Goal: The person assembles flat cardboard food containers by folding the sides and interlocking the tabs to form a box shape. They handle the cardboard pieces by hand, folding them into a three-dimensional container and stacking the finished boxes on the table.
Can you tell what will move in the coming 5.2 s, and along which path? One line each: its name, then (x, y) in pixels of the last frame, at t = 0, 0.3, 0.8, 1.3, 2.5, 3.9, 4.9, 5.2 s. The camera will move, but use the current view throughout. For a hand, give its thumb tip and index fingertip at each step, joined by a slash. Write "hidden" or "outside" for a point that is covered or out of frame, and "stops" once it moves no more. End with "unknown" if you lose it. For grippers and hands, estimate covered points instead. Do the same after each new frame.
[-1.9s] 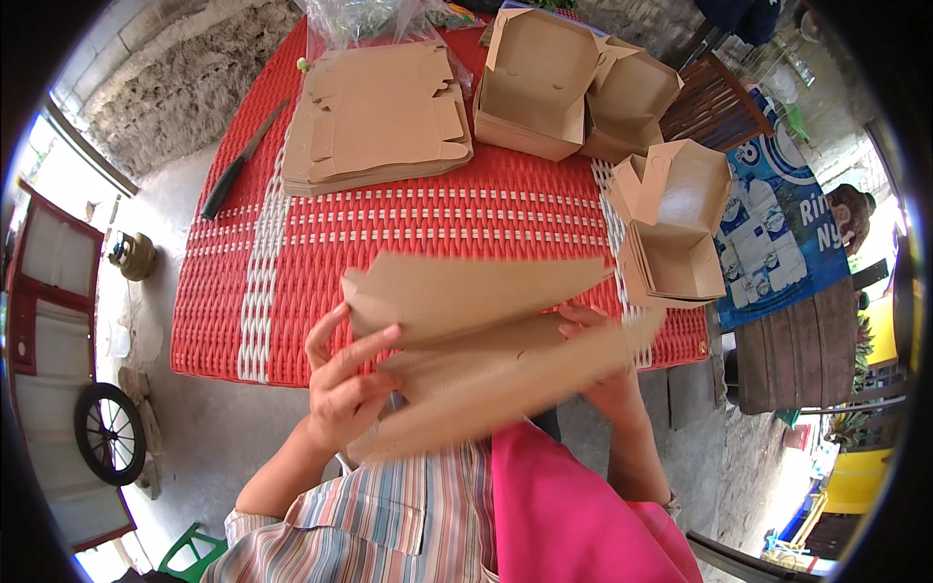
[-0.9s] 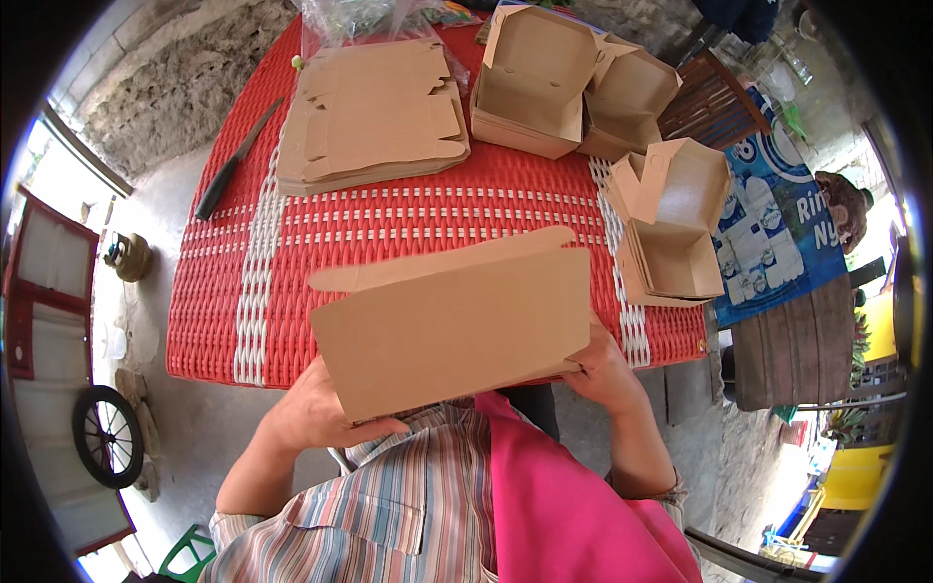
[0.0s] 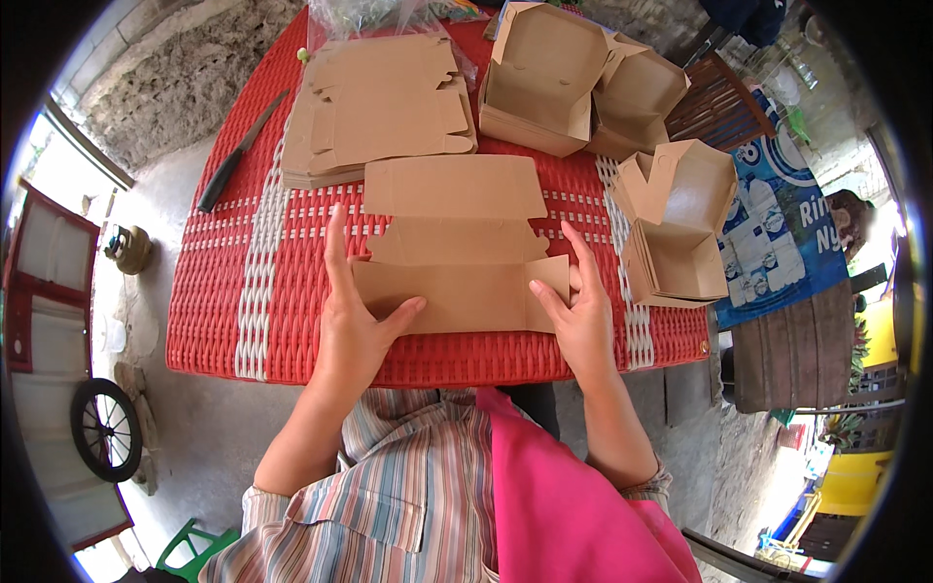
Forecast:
brown cardboard box blank: (458, 251) (458, 249) (458, 249) (457, 250) (442, 274) (396, 281) (387, 283) (388, 295)
left hand: (420, 302)/(341, 216) (428, 325)/(444, 275) (465, 383)/(461, 324) (465, 383)/(458, 328) (381, 433)/(312, 302) (423, 395)/(442, 351) (428, 333)/(445, 304) (439, 391)/(451, 354)
right hand: (536, 287)/(567, 227) (534, 283)/(547, 229) (500, 352)/(487, 328) (482, 360)/(479, 330) (512, 389)/(491, 368) (501, 381)/(492, 360) (502, 341)/(505, 330) (508, 380)/(494, 356)

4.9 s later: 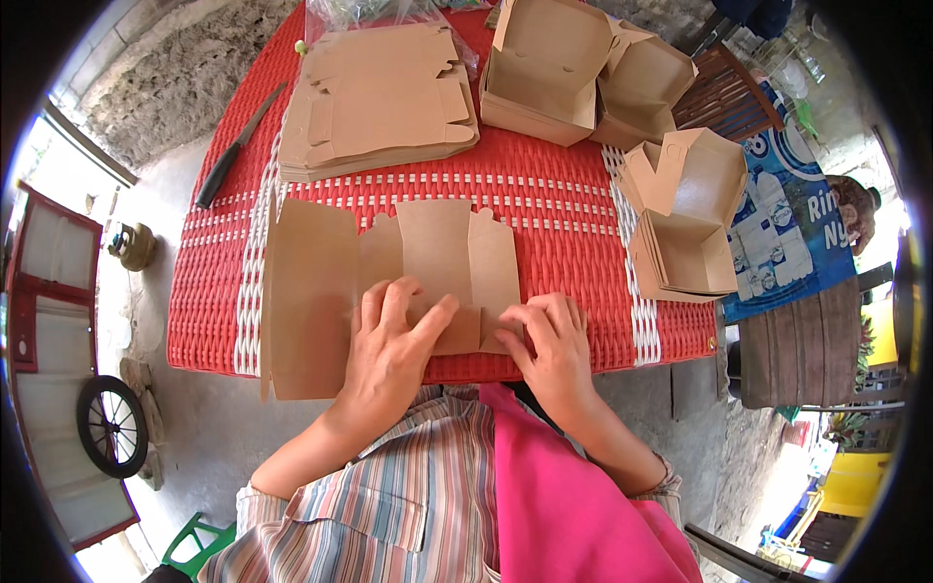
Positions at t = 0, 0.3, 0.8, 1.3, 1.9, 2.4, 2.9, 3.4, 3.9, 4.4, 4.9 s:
left hand: (429, 328)/(446, 298) (441, 387)/(452, 349) (460, 394)/(453, 332) (444, 385)/(436, 328) (421, 384)/(415, 332) (396, 388)/(393, 338) (381, 391)/(381, 354) (352, 388)/(351, 371) (346, 347)/(334, 332) (347, 362)/(335, 346) (322, 383)/(322, 357)
right hand: (505, 336)/(508, 324) (511, 375)/(497, 351) (494, 371)/(488, 333) (507, 351)/(508, 325) (445, 372)/(441, 334) (452, 364)/(441, 328) (420, 390)/(407, 347) (395, 344)/(405, 335) (400, 336)/(394, 323) (401, 380)/(374, 348) (393, 381)/(359, 353)

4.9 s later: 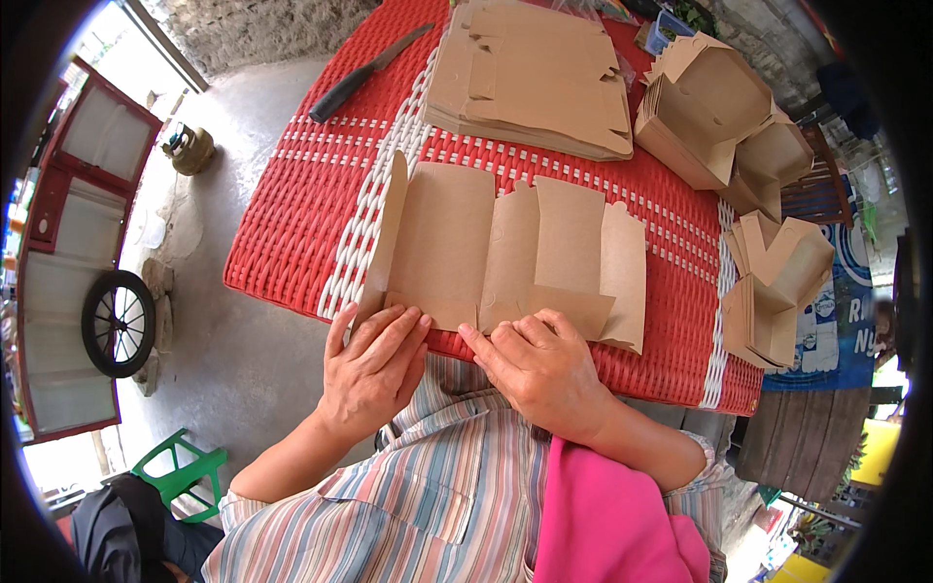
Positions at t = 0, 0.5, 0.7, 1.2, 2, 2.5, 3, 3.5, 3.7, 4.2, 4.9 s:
brown cardboard box blank: (510, 257) (511, 257) (511, 255) (514, 257) (513, 255) (515, 258) (531, 278) (543, 322) (546, 314) (567, 304) (624, 259)
left hand: (411, 348)/(425, 322) (374, 349)/(379, 323) (376, 337)/(367, 314) (374, 286)/(362, 266) (414, 365)/(390, 300) (421, 367)/(413, 306) (414, 341)/(411, 292) (450, 337)/(443, 280) (464, 340)/(453, 279) (463, 320)/(443, 247) (470, 272)/(510, 236)
right hand: (499, 365)/(472, 328) (496, 366)/(471, 329) (493, 364)/(471, 329) (492, 363)/(472, 327) (496, 369)/(477, 324) (499, 373)/(494, 331) (618, 244)/(618, 218) (577, 295)/(583, 270) (588, 278)/(605, 231) (639, 258)/(637, 234) (619, 338)/(615, 329)

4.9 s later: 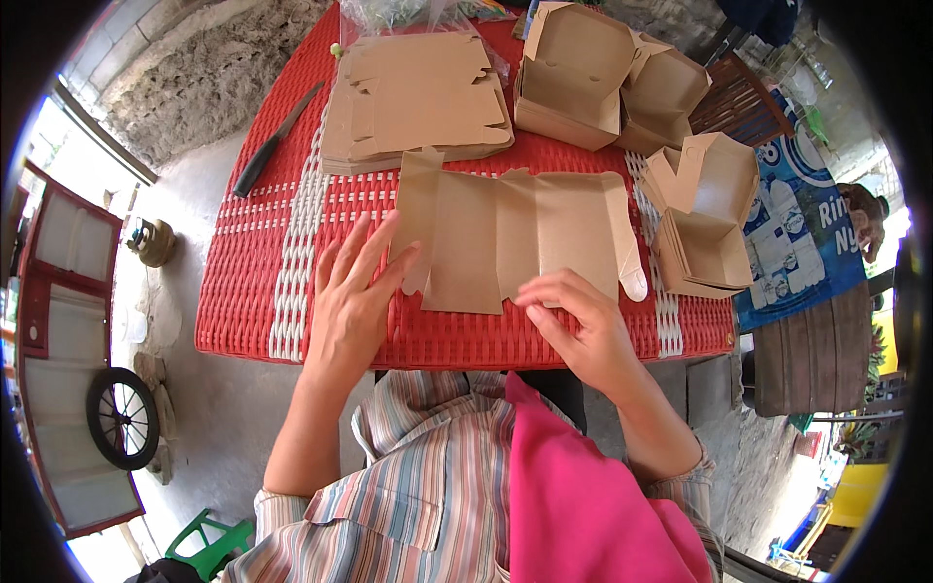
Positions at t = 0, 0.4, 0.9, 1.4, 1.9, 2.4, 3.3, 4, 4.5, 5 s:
brown cardboard box blank: (516, 238) (521, 256) (520, 263) (519, 268) (521, 269) (524, 271) (529, 262) (527, 275) (528, 275) (515, 289)
left hand: (384, 291)/(407, 250) (401, 318)/(411, 298) (412, 340)/(409, 326) (412, 328)/(410, 313) (403, 369)/(407, 331) (456, 379)/(452, 329) (465, 334)/(473, 304) (468, 365)/(472, 330) (449, 361)/(450, 325) (505, 375)/(510, 343)
right hand: (535, 312)/(528, 305) (471, 359)/(469, 310) (444, 329)/(446, 316) (449, 337)/(440, 320) (458, 348)/(440, 323) (499, 370)/(493, 312) (490, 287)/(494, 278) (515, 353)/(499, 322) (553, 366)/(547, 307) (570, 380)/(561, 351)

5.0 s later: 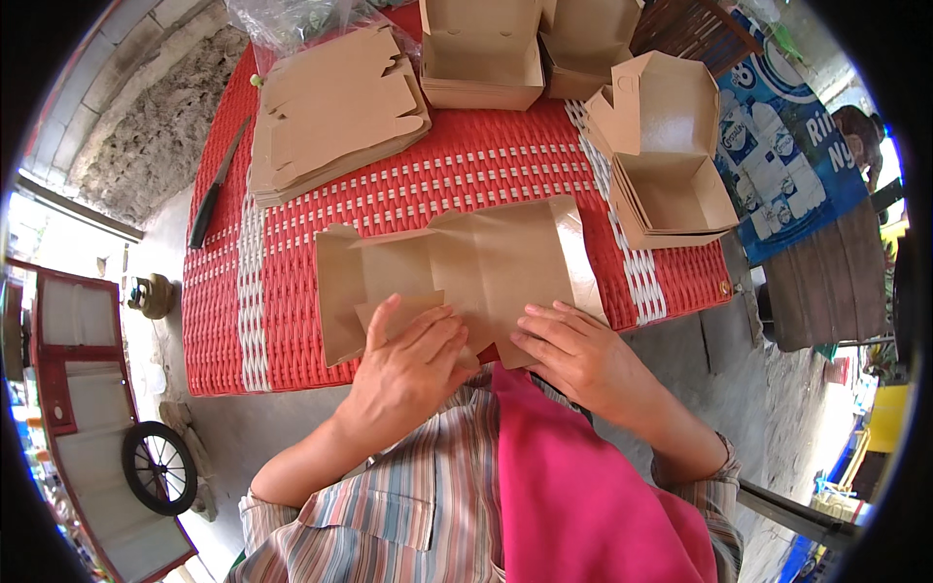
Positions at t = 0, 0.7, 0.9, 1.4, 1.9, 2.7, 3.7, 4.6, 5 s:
brown cardboard box blank: (459, 280) (462, 263) (458, 264) (452, 264) (453, 263) (450, 264) (416, 264) stops
left hand: (465, 371)/(463, 338) (466, 326)/(473, 303) (459, 342)/(468, 310) (477, 372)/(475, 313) (487, 370)/(489, 310) (483, 373)/(488, 309) (500, 366)/(514, 303) (511, 367)/(529, 302) (516, 366)/(527, 299)
right hand: (538, 365)/(521, 337) (521, 317)/(526, 309) (520, 311)/(522, 295) (515, 344)/(509, 307) (520, 348)/(513, 308) (544, 341)/(532, 311) (572, 337)/(550, 313) (549, 288)/(549, 276) (551, 310)/(547, 289)

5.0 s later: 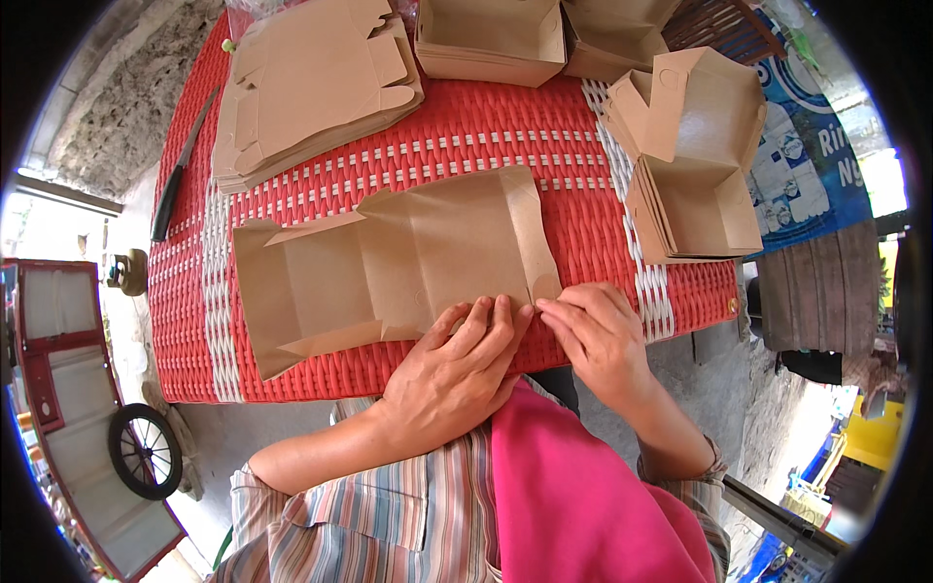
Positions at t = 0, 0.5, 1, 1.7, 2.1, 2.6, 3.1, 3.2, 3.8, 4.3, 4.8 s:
brown cardboard box blank: (397, 267) (396, 264) (393, 259) (260, 95) (298, 95) (313, 108) (322, 111) (330, 113) (341, 120) (328, 112) (370, 107)
left hand: (507, 378)/(525, 308) (509, 380)/(514, 308) (356, 333)/(349, 301) (264, 137)/(293, 120) (306, 135)/(326, 132) (329, 178)/(339, 178) (330, 154)/(349, 156) (336, 157)/(356, 158) (352, 168)/(370, 170) (331, 154)/(355, 144) (398, 210)/(382, 141)
right hand: (549, 320)/(548, 298) (545, 322)/(543, 300) (557, 302)/(562, 253) (333, 274)/(286, 214) (376, 248)/(337, 195) (392, 288)/(364, 258) (395, 214)/(404, 191) (395, 204)/(414, 188) (408, 201)/(449, 198) (401, 189)/(415, 179) (418, 156)/(417, 117)

